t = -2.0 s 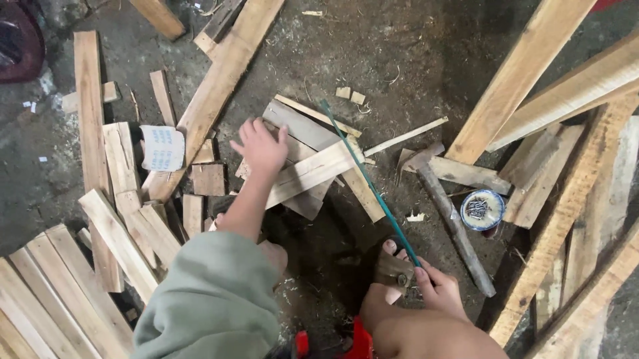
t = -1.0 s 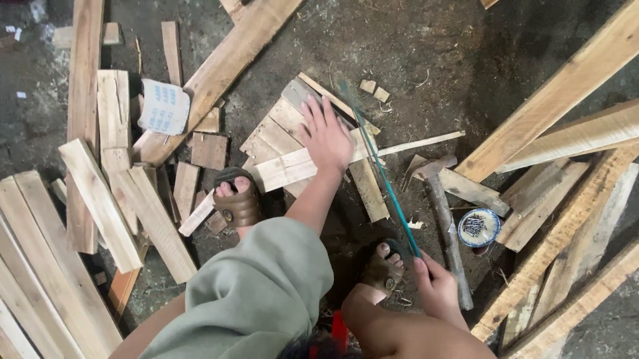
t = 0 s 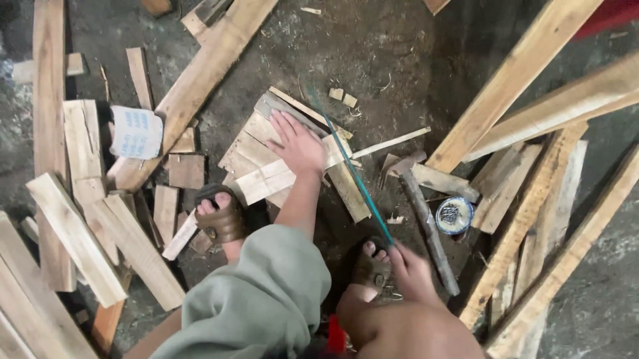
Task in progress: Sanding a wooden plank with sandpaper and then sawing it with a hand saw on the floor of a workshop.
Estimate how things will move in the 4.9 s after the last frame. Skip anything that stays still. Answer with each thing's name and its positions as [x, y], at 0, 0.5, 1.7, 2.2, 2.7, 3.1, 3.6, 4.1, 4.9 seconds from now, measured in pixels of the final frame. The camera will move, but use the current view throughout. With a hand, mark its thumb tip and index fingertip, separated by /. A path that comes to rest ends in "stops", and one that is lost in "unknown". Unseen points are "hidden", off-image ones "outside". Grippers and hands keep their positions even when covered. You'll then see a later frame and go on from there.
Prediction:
pale wooden plank: [286, 172] [285, 170] [284, 168] [286, 168] [278, 161] stops
right hand: [389, 245]/[387, 238] [402, 262]/[399, 252] [398, 255]/[396, 253] [408, 252]/[405, 244] [404, 254]/[403, 241] [406, 273]/[402, 265] [407, 264]/[399, 258] [407, 258]/[403, 253] [413, 262]/[407, 252]

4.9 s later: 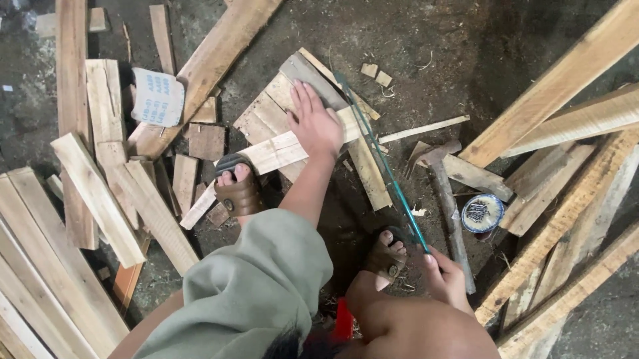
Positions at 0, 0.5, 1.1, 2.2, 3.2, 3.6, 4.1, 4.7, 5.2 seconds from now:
teal hacksaw: [384, 168] [397, 98] [361, 95] [354, 96] [376, 143] [369, 135] [361, 110] [373, 152] [372, 161]
pale wooden plank: [296, 146] [300, 143] [298, 144] [296, 142] [297, 140] [304, 143] [303, 134] [302, 144] [301, 149]
right hand: [427, 259]/[422, 249] [425, 197]/[403, 199] [393, 165]/[382, 189] [388, 174]/[378, 182] [414, 237]/[408, 229] [406, 224]/[402, 218] [401, 214]/[401, 204] [407, 234]/[401, 232] [409, 247]/[407, 236]

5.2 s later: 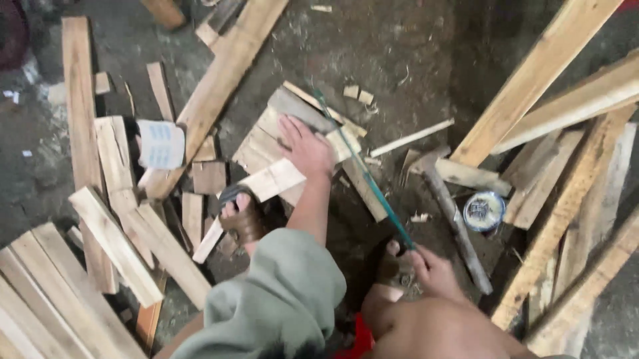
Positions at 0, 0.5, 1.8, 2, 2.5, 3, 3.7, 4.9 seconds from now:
teal hacksaw: [363, 172] [360, 150] [340, 123] [364, 161] [345, 121] [339, 118] [363, 150] [344, 110]
pale wooden plank: [294, 170] [287, 154] [296, 166] [297, 165] [300, 166] [291, 160] [293, 158] [292, 154]
right hand: [411, 252]/[408, 240] [411, 240]/[408, 239] [391, 202]/[387, 197] [407, 235]/[401, 236] [398, 214]/[395, 210] [388, 209]/[386, 206] [411, 237]/[406, 229] [387, 206]/[384, 202]

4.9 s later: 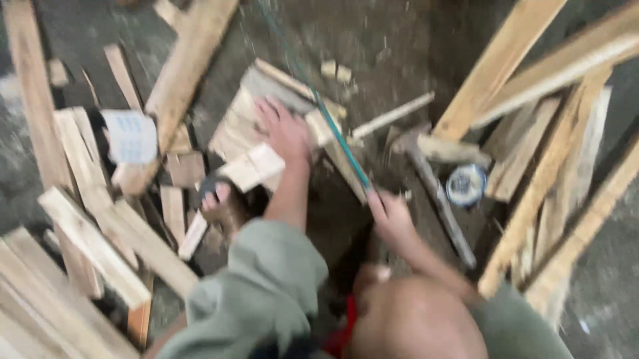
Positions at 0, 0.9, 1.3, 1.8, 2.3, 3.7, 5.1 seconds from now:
teal hacksaw: [321, 108] [312, 97] [315, 101] [321, 112] [313, 101] [306, 93] [427, 105]
left hand: [297, 119]/[271, 101] [298, 121]/[274, 102] [298, 118]/[272, 101] [298, 122]/[273, 102] [298, 118]/[273, 99] [297, 117]/[272, 98] [314, 131]/[285, 103]
right hand: [371, 201]/[368, 197] [366, 192]/[365, 192] [371, 196]/[371, 196] [377, 199]/[376, 200] [370, 187]/[368, 185] [364, 183]/[364, 181] [443, 179]/[454, 171]

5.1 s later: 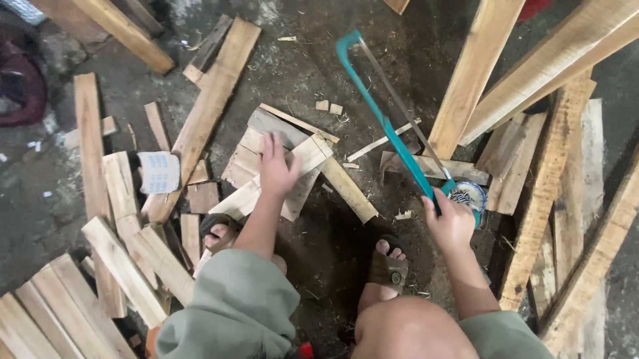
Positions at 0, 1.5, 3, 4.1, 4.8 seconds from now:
teal hacksaw: [404, 132] [406, 162] stops
pale wooden plank: [272, 179] [271, 215] [268, 209] [299, 183] [291, 182]
left hand: [302, 158]/[277, 135] [325, 230]/[322, 188] [309, 212]/[299, 176] [258, 206]/[249, 201] [253, 224]/[251, 226]
right hand: [423, 198]/[433, 190] [385, 165]/[371, 185] [357, 193]/[372, 171] [369, 181]/[372, 169] [391, 203]/[395, 193]

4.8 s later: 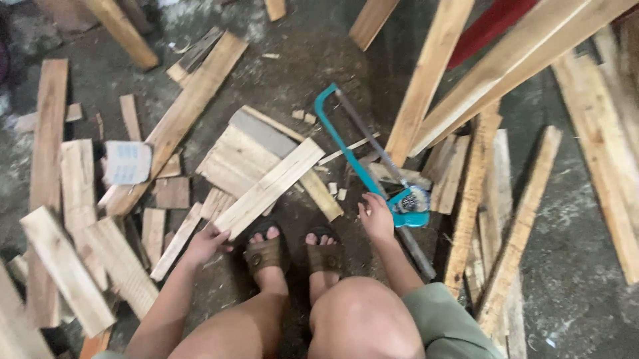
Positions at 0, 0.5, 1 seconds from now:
teal hacksaw: [365, 158] [364, 148] [378, 154]
pale wooden plank: [268, 189] [264, 183] [280, 180]
right hand: [360, 204]/[364, 195] [392, 206]/[403, 198] [376, 210]/[390, 185]

